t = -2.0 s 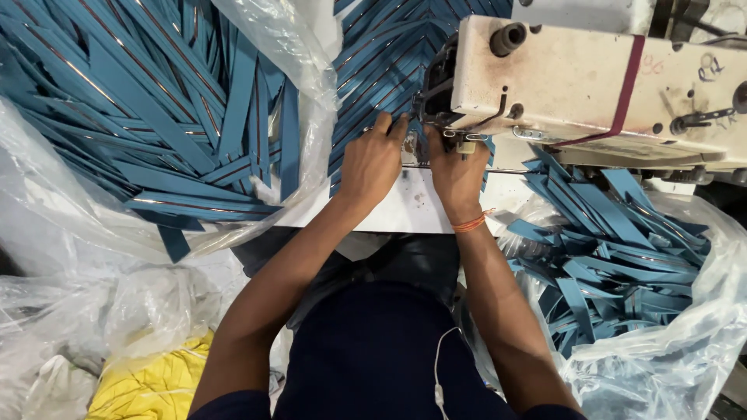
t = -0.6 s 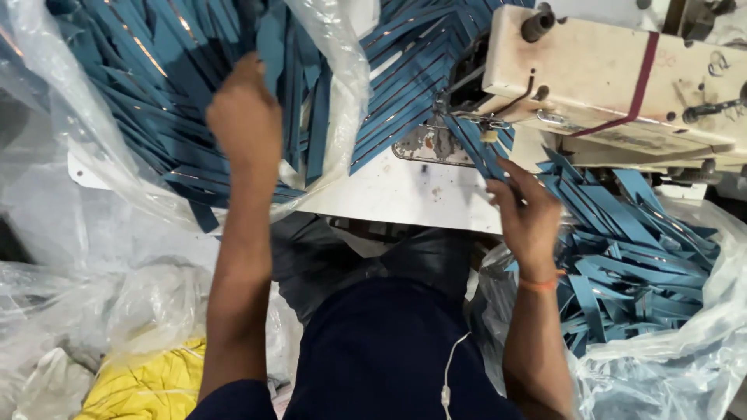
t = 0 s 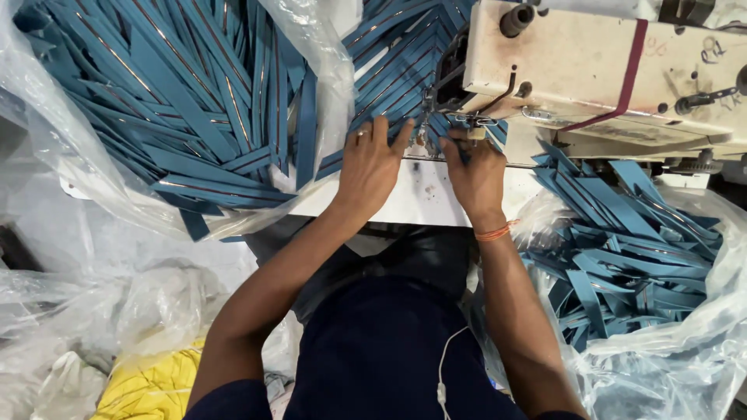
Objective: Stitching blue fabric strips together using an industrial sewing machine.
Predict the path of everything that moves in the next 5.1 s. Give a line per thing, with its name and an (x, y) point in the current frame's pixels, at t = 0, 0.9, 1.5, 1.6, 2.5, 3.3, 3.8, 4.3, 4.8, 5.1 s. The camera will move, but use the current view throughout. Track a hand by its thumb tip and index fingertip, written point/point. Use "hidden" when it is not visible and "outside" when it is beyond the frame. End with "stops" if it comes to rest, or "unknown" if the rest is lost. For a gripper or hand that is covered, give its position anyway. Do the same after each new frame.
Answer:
blue fabric strip: (368, 149) (379, 144) (370, 138) (375, 137) (382, 132) hidden hidden hidden hidden hidden
blue fabric strip: hidden hidden hidden hidden (274, 99) (372, 152) (378, 149) (379, 141) (382, 134) (385, 139)
blue fabric strip: hidden hidden hidden hidden (594, 188) (467, 153) (466, 145) (465, 137) (470, 132) (469, 156)
left hand: (385, 151)/(411, 121) (396, 146)/(412, 110) (398, 134)/(406, 99) (398, 134)/(407, 101) (277, 131)/(283, 110) (396, 143)/(409, 119) (398, 143)/(411, 112) (401, 134)/(412, 103) (412, 134)/(413, 94) (297, 91)/(276, 80)
right hand: (444, 141)/(454, 135) (440, 127)/(446, 124) (442, 119)/(447, 120) (446, 120)/(450, 126) (592, 192)/(602, 183) (459, 150)/(472, 156) (443, 134)/(450, 130) (443, 122)/(447, 121) (449, 116)/(455, 119) (521, 183)/(534, 163)

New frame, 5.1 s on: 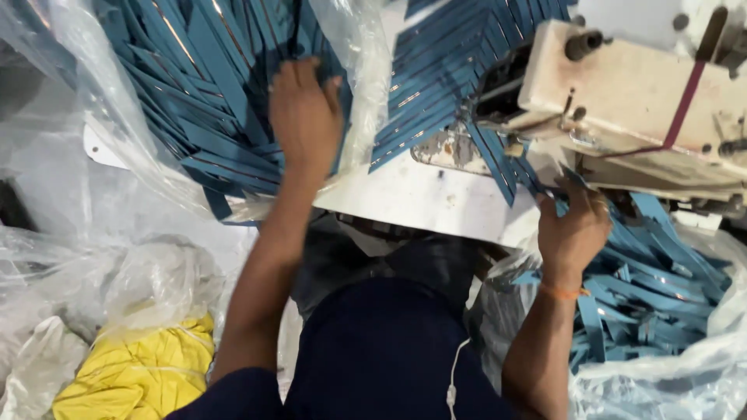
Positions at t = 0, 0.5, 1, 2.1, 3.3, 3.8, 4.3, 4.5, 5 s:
blue fabric strip: (306, 58) (299, 104) (401, 149) (405, 145) (411, 130) (415, 138) (415, 138) (415, 138) hidden
blue fabric strip: (554, 196) (555, 184) (498, 161) (497, 150) (504, 143) (489, 168) (489, 168) hidden hidden
blue fabric strip: hidden hidden hidden hidden hidden hidden (320, 68) (318, 109) (408, 148)
blue fabric strip: hidden hidden hidden hidden hidden (638, 219) (578, 195) (511, 182) (494, 156)
left hand: (336, 79)/(317, 65) (282, 132)/(279, 116) (419, 149)/(436, 125) (420, 144)/(440, 116) (431, 129)/(447, 92) (384, 152)/(385, 140) (337, 99)/(331, 96) (304, 120)/(302, 98) (431, 139)/(444, 119)
right hand: (544, 197)/(560, 180) (565, 202)/(567, 195) (491, 175)/(497, 158) (482, 158)/(482, 137) (482, 136)/(490, 129) (630, 227)/(645, 210) (552, 207)/(552, 194) (504, 191)/(512, 174) (474, 142)/(479, 138)

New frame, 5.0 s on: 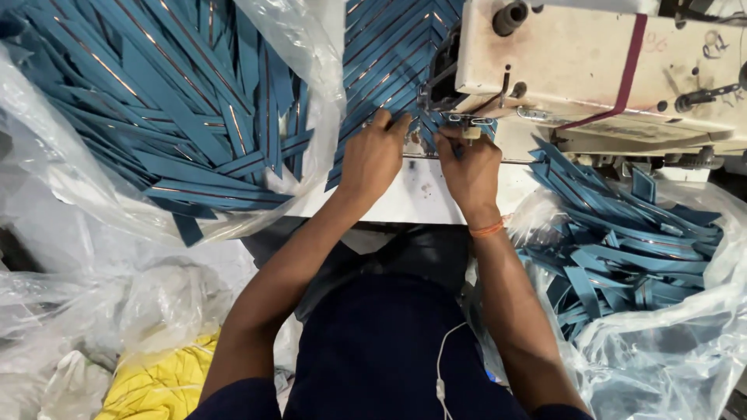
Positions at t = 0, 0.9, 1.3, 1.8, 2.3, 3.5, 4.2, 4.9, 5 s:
blue fabric strip: (370, 152) (374, 141) (371, 131) (369, 140) (369, 140) hidden hidden hidden hidden
blue fabric strip: (460, 147) (461, 137) (457, 132) (458, 153) (458, 153) hidden hidden hidden hidden
blue fabric strip: hidden hidden hidden (248, 73) (251, 99) (371, 153) (375, 135) (373, 122) (375, 140)
blue fabric strip: hidden hidden hidden (560, 179) (564, 179) (455, 147) (457, 135) (461, 150) (461, 150)
left hand: (396, 138)/(406, 116) (401, 121)/(405, 114) (404, 118)/(402, 104) (302, 100)/(274, 72) (252, 114)/(239, 97) (405, 129)/(404, 125) (402, 125)/(401, 106) (390, 128)/(384, 116) (351, 135)/(342, 124)
right hand: (438, 136)/(442, 131) (436, 120)/(439, 116) (437, 112)/(444, 115) (553, 179)/(570, 167) (551, 175)/(568, 169) (435, 135)/(440, 134) (432, 118)/(438, 113) (505, 152)/(515, 144) (546, 196)/(563, 185)

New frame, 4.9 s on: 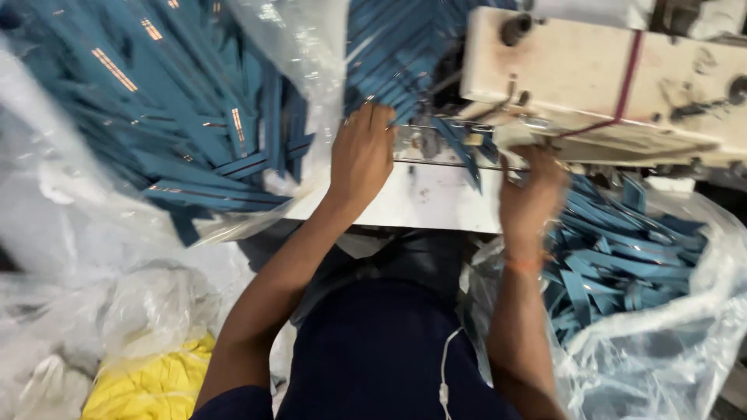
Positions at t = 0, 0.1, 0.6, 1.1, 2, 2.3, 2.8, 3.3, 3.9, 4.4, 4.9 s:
blue fabric strip: (376, 126) (378, 144) (378, 144) (378, 144) hidden hidden hidden hidden hidden hidden hidden
blue fabric strip: hidden hidden (271, 114) (259, 90) (369, 154) (373, 148) (378, 142) (382, 133) (378, 144) hidden hidden
blue fabric strip: hidden (556, 192) (550, 190) (472, 170) (455, 155) (457, 151) (458, 142) (466, 144) (464, 154) hidden hidden
blue fabric strip: hidden hidden hidden hidden (240, 154) (240, 154) (240, 154) (240, 154) (260, 130) (353, 166) (373, 154)
blue fabric strip: hidden hidden hidden hidden hidden hidden hidden hidden (557, 180) (459, 157) (458, 151)
left hand: (392, 132)/(386, 121) (353, 138)/(345, 128) (270, 148)/(262, 143) (268, 118)/(250, 107) (407, 131)/(403, 127) (407, 127)/(398, 121) (406, 129)/(403, 107) (413, 110)/(410, 94) (274, 133)/(255, 117) (380, 150)/(387, 133) (406, 130)/(403, 129)
right hand: (502, 157)/(513, 150) (541, 201)/(558, 190) (531, 195)/(539, 191) (472, 177)/(474, 163) (440, 146)/(444, 137) (437, 143)/(441, 132) (438, 132)/(444, 130) (447, 129)/(455, 125) (541, 176)/(545, 171) (439, 160)/(449, 135) (436, 138)/(443, 138)

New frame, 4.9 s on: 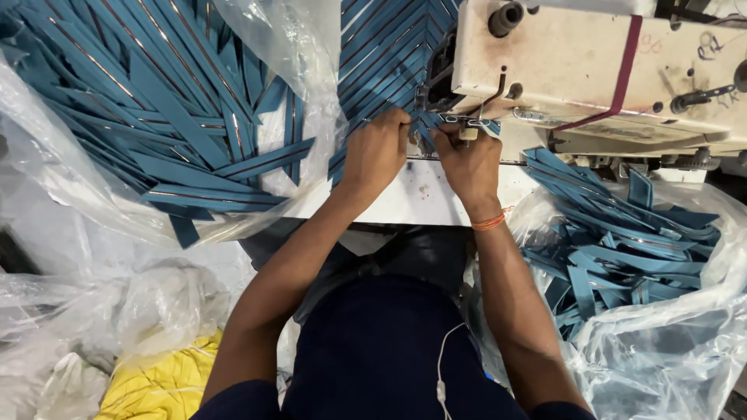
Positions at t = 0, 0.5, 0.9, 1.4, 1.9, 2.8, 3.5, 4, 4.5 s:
chain of stitched blue strips: (403, 52) (405, 48) (404, 43) (398, 62) (398, 62) (403, 50) (398, 49) (393, 67) (393, 67)
blue fabric strip: (371, 149) (376, 140) (377, 131) (370, 125) (370, 125) hidden hidden hidden hidden
blue fabric strip: (264, 162) (264, 162) (264, 162) (264, 162) (309, 160) (373, 142) (379, 128) (370, 142) hidden
blue fabric strip: hidden hidden hidden (549, 165) (550, 174) (459, 140) (458, 132) (458, 150) (458, 150)
blue fabric strip: hidden hidden hidden hidden hidden hidden hidden (269, 95) (290, 97)
blue fabric strip: hidden hidden hidden hidden hidden hidden hidden (559, 179) (511, 174)
left hand: (405, 124)/(403, 123) (401, 124)/(402, 110) (405, 115)/(403, 101) (338, 120)/(333, 106) (348, 154)/(346, 134) (405, 122)/(397, 110) (410, 101)/(406, 91) (302, 110)/(286, 88) (322, 132)/(333, 98)
right hand: (435, 132)/(443, 132) (436, 123)/(442, 121) (438, 115)/(440, 110) (526, 152)/(530, 141) (525, 175)/(534, 169) (437, 125)/(439, 132) (439, 111)/(445, 110) (551, 184)/(559, 169) (504, 172)/(511, 175)

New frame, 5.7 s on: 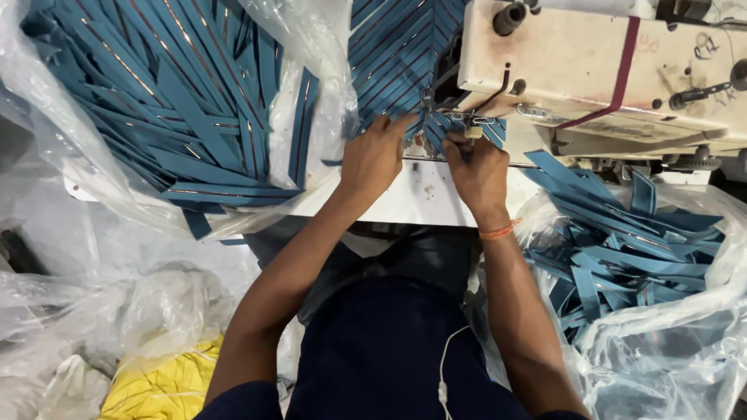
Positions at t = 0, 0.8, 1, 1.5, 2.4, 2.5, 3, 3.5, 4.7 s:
chain of stitched blue strips: (409, 52) (416, 47) (412, 45) (412, 49) (414, 68) (414, 68) (414, 68) (414, 68) (414, 51)
blue fabric strip: (302, 128) (302, 128) (302, 128) (302, 128) (295, 101) (290, 95) (349, 145) (379, 155) (380, 142)
blue fabric strip: hidden hidden hidden hidden (552, 175) (553, 180) (479, 162) (467, 147) (468, 142)
left hand: (397, 138)/(412, 116) (400, 138)/(414, 110) (398, 137)/(414, 106) (402, 133)/(414, 94) (306, 111)/(289, 102) (302, 111)/(290, 106) (361, 153)/(375, 109) (420, 145)/(417, 121) (404, 125)/(416, 99)
right hand: (447, 143)/(454, 139) (445, 126)/(455, 127) (445, 122)/(453, 127) (445, 114)/(449, 112) (536, 183)/(553, 160) (545, 181)/(553, 166) (485, 169)/(488, 152) (445, 138)/(453, 132) (452, 126)/(452, 124)

